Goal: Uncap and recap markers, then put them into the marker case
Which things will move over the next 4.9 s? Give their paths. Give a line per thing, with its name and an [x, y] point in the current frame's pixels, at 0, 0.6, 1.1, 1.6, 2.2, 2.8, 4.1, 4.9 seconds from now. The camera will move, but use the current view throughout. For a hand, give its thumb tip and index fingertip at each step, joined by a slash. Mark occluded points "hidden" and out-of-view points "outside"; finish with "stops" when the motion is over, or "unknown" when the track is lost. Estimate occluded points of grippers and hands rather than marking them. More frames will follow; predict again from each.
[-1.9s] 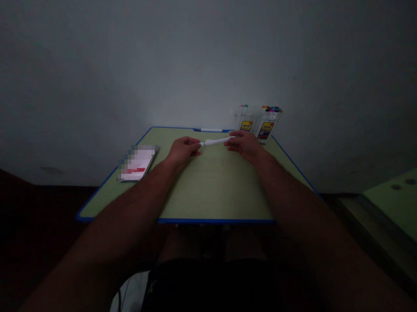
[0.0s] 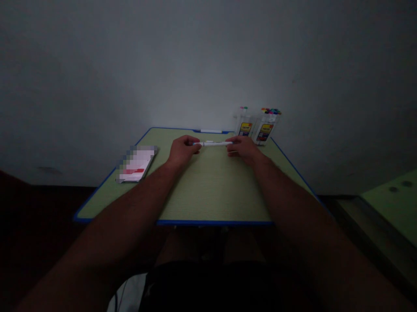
white marker with light blue ends: [214, 144] [214, 146] [213, 148] [213, 147] [213, 147] [211, 144] [202, 145] [203, 155]
left hand: [201, 146]/[199, 143] [205, 146]/[202, 143] [201, 148]/[200, 149] [201, 148]/[200, 148] [202, 148]/[200, 148] [207, 147]/[203, 142] [196, 139]/[197, 142] [211, 150]/[208, 151]
right hand: [226, 147]/[226, 142] [224, 150]/[225, 146] [226, 149]/[227, 148] [227, 147]/[228, 146] [225, 147]/[229, 146] [224, 147]/[225, 147] [218, 152]/[213, 148] [217, 141]/[219, 143]

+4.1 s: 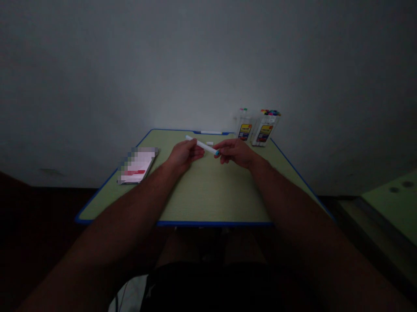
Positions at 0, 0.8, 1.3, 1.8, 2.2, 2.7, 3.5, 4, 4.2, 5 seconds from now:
white marker with light blue ends: [203, 146] [204, 156] [223, 139] [265, 94] [257, 107] [247, 121] [244, 124] [243, 125] [243, 124] hidden
left hand: [196, 140]/[198, 143] [211, 151]/[209, 152] [208, 151]/[206, 153] [207, 157]/[207, 153] [207, 158]/[207, 154] [207, 158]/[208, 155] [207, 159]/[209, 155] [207, 159]/[209, 155] [207, 158]/[208, 155] [203, 154]/[204, 153]
right hand: [218, 153]/[213, 149] [217, 142]/[219, 144] [238, 124]/[240, 127] [286, 76]/[290, 75] [266, 90]/[267, 89] [253, 108]/[255, 105] [251, 113]/[249, 109] [251, 113]/[248, 109] [251, 113]/[248, 109] [224, 121]/[222, 122]

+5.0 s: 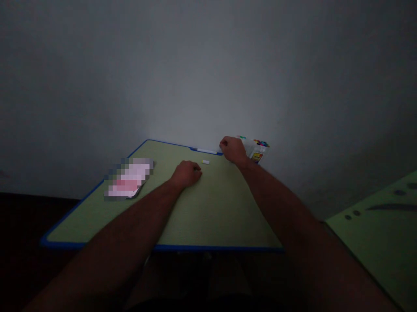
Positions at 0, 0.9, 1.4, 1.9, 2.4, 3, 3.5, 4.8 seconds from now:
white marker with yellow end: [207, 151] [207, 151] [205, 150] [205, 151] [207, 154] [215, 165] [223, 166] [221, 167]
white marker cap with yellow tip: [205, 162] [205, 162] [195, 168] [195, 168] [194, 169] [197, 166] [196, 162] [194, 162]
left hand: [200, 172]/[200, 170] [193, 169]/[194, 164] [193, 170]/[194, 166] [193, 170]/[194, 166] [194, 170]/[194, 168] [198, 167]/[198, 166] [197, 164]/[196, 161] [198, 166]/[196, 161]
right hand: [222, 145]/[220, 145] [212, 158]/[209, 154] [207, 154]/[206, 151] [208, 152]/[207, 150] [208, 154]/[208, 153] [216, 165]/[216, 167] [221, 170]/[220, 166] [221, 168]/[222, 165]

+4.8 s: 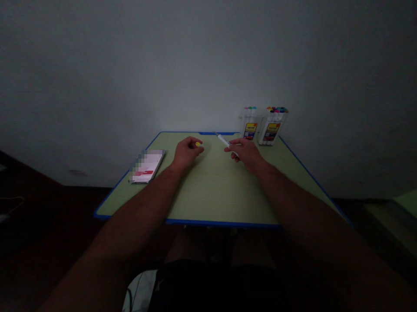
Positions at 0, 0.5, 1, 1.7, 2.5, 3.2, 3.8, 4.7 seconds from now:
white marker cap with yellow tip: [198, 145] [201, 146] [207, 149] [207, 149] [206, 149] [205, 149] [202, 145] [200, 146]
left hand: [203, 148]/[201, 144] [205, 150]/[203, 146] [209, 152]/[209, 149] [209, 152]/[209, 149] [210, 152]/[206, 150] [210, 150]/[204, 151] [208, 147]/[202, 146] [206, 147]/[202, 148]

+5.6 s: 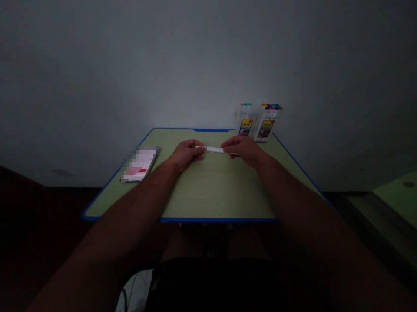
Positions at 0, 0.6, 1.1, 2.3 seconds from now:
white marker with yellow end: [220, 150] [217, 140] [215, 141] [218, 143]
right hand: [222, 151]/[223, 147] [225, 137]/[232, 134] [223, 143]/[227, 137] [228, 144]/[228, 144]

